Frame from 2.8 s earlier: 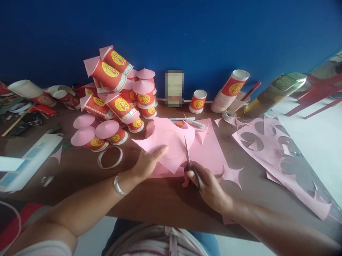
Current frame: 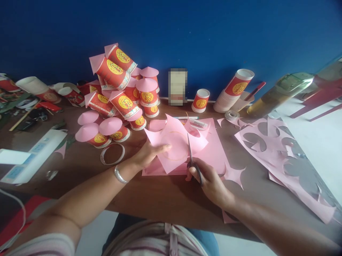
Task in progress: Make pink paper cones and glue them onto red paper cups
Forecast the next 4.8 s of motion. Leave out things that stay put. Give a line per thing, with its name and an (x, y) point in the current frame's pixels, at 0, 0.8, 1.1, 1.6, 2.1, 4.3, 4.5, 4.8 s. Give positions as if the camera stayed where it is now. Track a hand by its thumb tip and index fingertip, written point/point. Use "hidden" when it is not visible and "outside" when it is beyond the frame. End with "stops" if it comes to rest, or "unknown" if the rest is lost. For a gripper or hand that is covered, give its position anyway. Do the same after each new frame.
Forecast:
black-handled scissors: (191, 161) (191, 161) (191, 162) (191, 162) (191, 162) (188, 163) (188, 163) (187, 167)
pink paper piece with traced circle: (174, 145) (174, 145) (174, 145) (172, 145) (172, 145) hidden (169, 136) (167, 135)
right hand: (189, 165)/(189, 174) (190, 164)/(187, 170) (190, 164)/(189, 174) (191, 165)/(187, 172) (190, 165)/(186, 173) (187, 168)/(184, 173) (187, 167)/(184, 174) (187, 171)/(183, 176)

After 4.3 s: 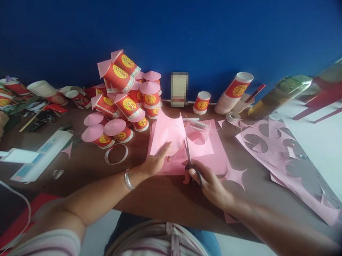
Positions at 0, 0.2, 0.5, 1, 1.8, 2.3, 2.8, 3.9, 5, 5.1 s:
black-handled scissors: (190, 163) (190, 162) (188, 166) (191, 164) (194, 158) stops
pink paper piece with traced circle: hidden (171, 137) (170, 135) (170, 134) (178, 143) (179, 143) (179, 143) (177, 142) stops

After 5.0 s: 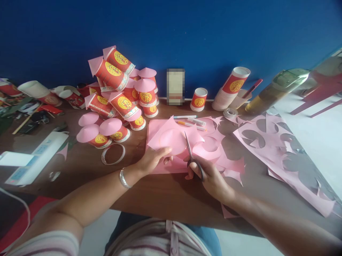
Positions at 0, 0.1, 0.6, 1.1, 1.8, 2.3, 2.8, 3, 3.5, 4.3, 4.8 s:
black-handled scissors: (191, 157) (191, 157) (191, 157) (191, 158) (191, 159) (192, 160) (191, 159) (186, 170) (189, 166) (189, 160) (189, 159)
pink paper piece with traced circle: (173, 139) (173, 139) (172, 138) (171, 137) (172, 139) (172, 139) (172, 134) (160, 122) (165, 131) (171, 137) (172, 139)
left hand: (171, 148)/(170, 160) (171, 148)/(169, 160) (169, 147)/(168, 158) (169, 143)/(166, 153) (171, 147)/(165, 156) (173, 149)/(166, 158) (171, 140)/(169, 148) (156, 128)/(158, 131) (164, 137)/(163, 136) (171, 141)/(173, 142) (174, 142)/(174, 146)
right hand: (190, 160)/(190, 170) (190, 160)/(189, 170) (191, 160)/(186, 166) (189, 162)/(186, 168) (191, 164)/(191, 176) (192, 165)/(190, 174) (191, 166)/(185, 169) (187, 183)/(181, 175) (189, 175)/(184, 172) (190, 166)/(188, 171) (189, 165)/(187, 171)

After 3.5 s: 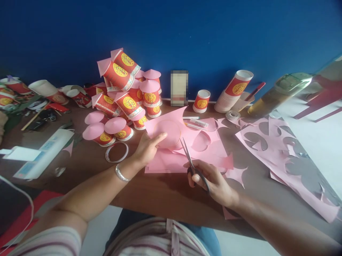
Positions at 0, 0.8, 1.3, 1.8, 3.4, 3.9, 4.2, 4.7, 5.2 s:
black-handled scissors: (191, 166) (191, 159) stops
pink paper piece with traced circle: (168, 131) (174, 136) (175, 139) (176, 141) hidden hidden hidden (175, 140) (174, 140)
left hand: (167, 137)/(165, 136) (174, 140)/(176, 142) (177, 142)/(177, 146) (178, 143)/(178, 150) unknown
right hand: (191, 174)/(186, 171) (193, 165)/(190, 171) (191, 164)/(189, 170) stops

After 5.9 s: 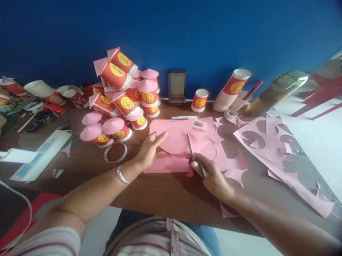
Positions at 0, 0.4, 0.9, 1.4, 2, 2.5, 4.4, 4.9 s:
black-handled scissors: (192, 156) (195, 151) (196, 150) (195, 151) (195, 151) (197, 150) (193, 153) (194, 153)
left hand: (167, 132)/(169, 139) (160, 119)/(160, 106) (175, 99)/(184, 84) (175, 98)/(181, 85) (174, 103)/(181, 90) (166, 139)/(163, 142) unknown
right hand: (191, 160)/(189, 166) (194, 154)/(190, 159) (194, 152)/(189, 154) (194, 152)/(188, 153) (193, 153)/(189, 156) (197, 154)/(189, 154) (192, 158)/(189, 160) (193, 160)/(191, 166)

